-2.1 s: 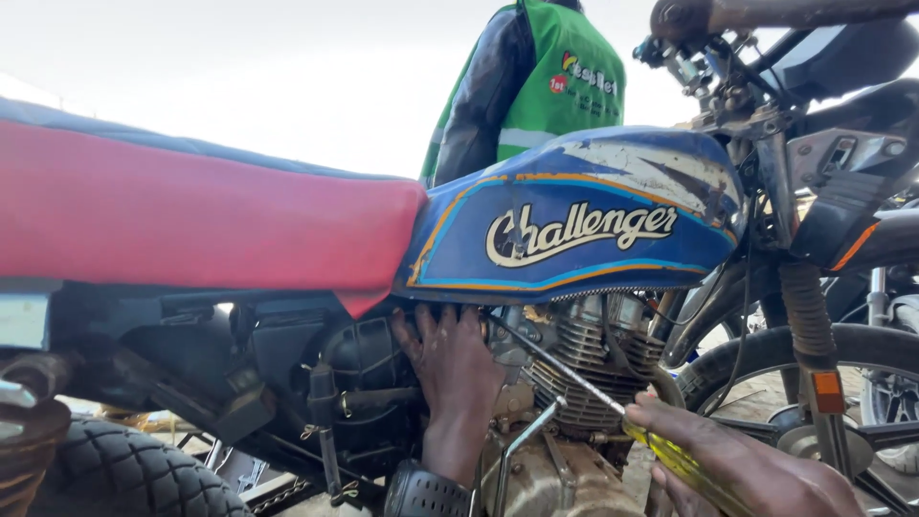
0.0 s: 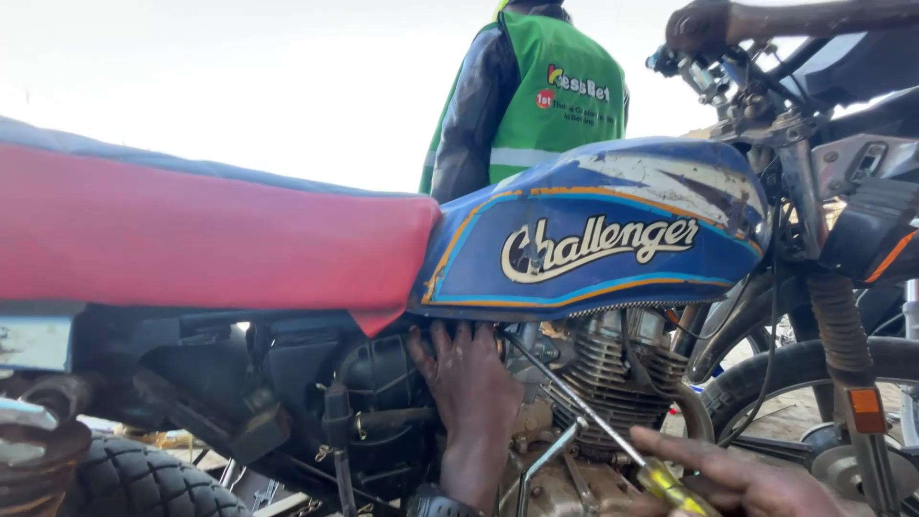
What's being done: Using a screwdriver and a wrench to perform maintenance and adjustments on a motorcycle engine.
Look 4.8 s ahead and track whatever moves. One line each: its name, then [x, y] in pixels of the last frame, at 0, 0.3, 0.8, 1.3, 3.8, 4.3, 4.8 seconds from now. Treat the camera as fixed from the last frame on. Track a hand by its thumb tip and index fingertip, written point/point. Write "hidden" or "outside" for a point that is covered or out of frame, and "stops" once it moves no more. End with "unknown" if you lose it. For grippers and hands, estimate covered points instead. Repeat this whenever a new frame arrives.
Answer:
left hand: [517, 368]/[493, 331] [503, 358]/[493, 326] [512, 368]/[493, 325] [517, 372]/[492, 323] [521, 383]/[502, 339] outside outside
right hand: [674, 508]/[648, 418] [675, 480]/[649, 445] [654, 501]/[649, 468] [672, 516]/[658, 456] unknown

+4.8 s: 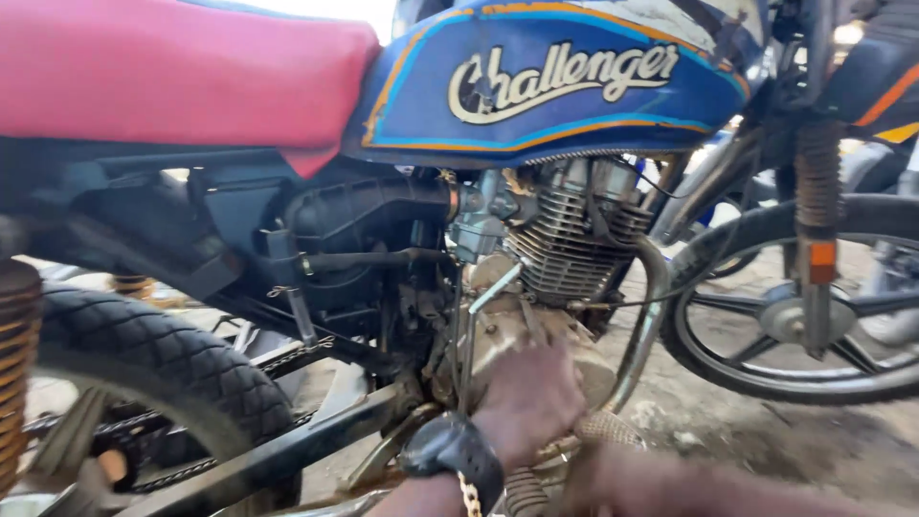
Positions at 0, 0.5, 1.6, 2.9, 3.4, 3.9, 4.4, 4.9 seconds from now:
black clutch cable: [729, 230] [731, 281] [749, 243] [723, 238] [747, 242] [744, 236] [748, 252] [744, 245]
left hand: [561, 376]/[575, 374] [557, 312]/[536, 314] [524, 335]/[514, 331] [535, 325]/[518, 329] [525, 338]/[525, 330] [518, 317]/[529, 316] [512, 310]/[514, 308] [512, 320]/[515, 313]
right hand: [580, 493]/[563, 492] [579, 332]/[595, 320] [585, 328]/[580, 328] [589, 345]/[600, 350] [600, 353]/[623, 356] [549, 346]/[552, 325] [528, 330]/[538, 321] [535, 319]/[525, 331]

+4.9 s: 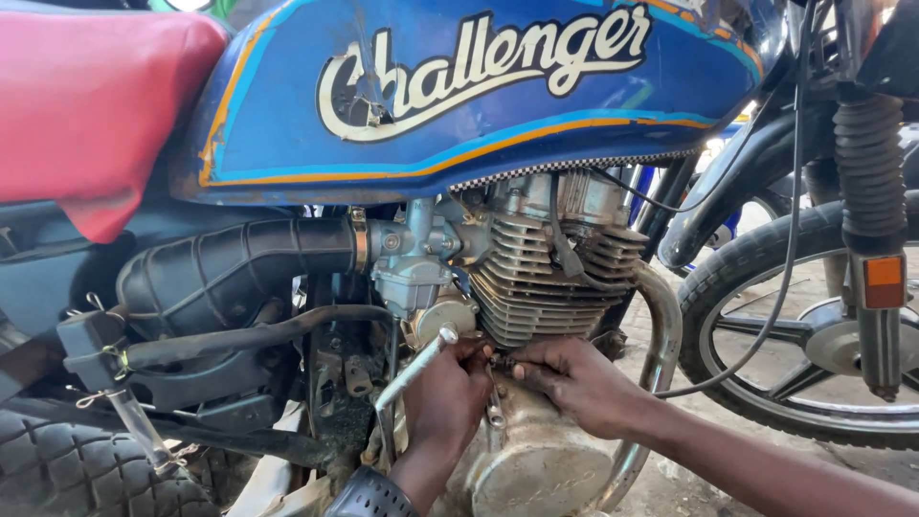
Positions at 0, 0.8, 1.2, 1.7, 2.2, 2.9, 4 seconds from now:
black clutch cable: [790, 266] [781, 275] [790, 280] [798, 173] [785, 286] [789, 285] [778, 281]
right hand: [512, 369]/[503, 382] [510, 378]/[505, 371] [517, 373]/[509, 359] [511, 394]/[496, 367] [511, 395]/[493, 369] [511, 381]/[499, 371] [505, 371]/[498, 368]

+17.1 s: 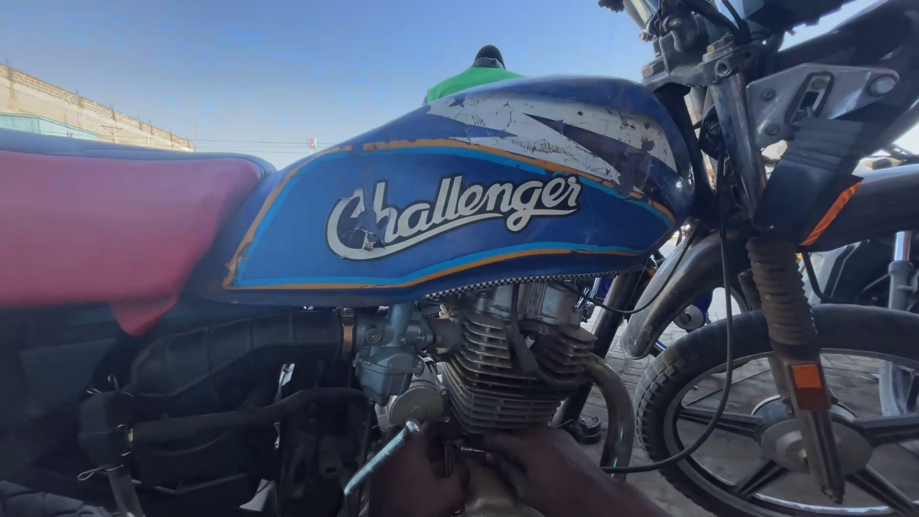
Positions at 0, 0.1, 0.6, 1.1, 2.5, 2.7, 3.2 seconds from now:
black clutch cable: [728, 366] [735, 369] [734, 353] [735, 362] [740, 390] [739, 393] [746, 380]
left hand: [463, 471]/[459, 433] [465, 469]/[464, 435] [465, 463]/[463, 432] [459, 446]/[454, 435] [461, 461]/[450, 439] [465, 458]/[454, 435] [465, 469]/[462, 453]
right hand: [492, 462]/[476, 452] [496, 462]/[478, 452] [479, 461]/[463, 450] [483, 462]/[480, 457] [477, 475]/[480, 473] [475, 469]/[476, 469] [486, 474]/[487, 475]

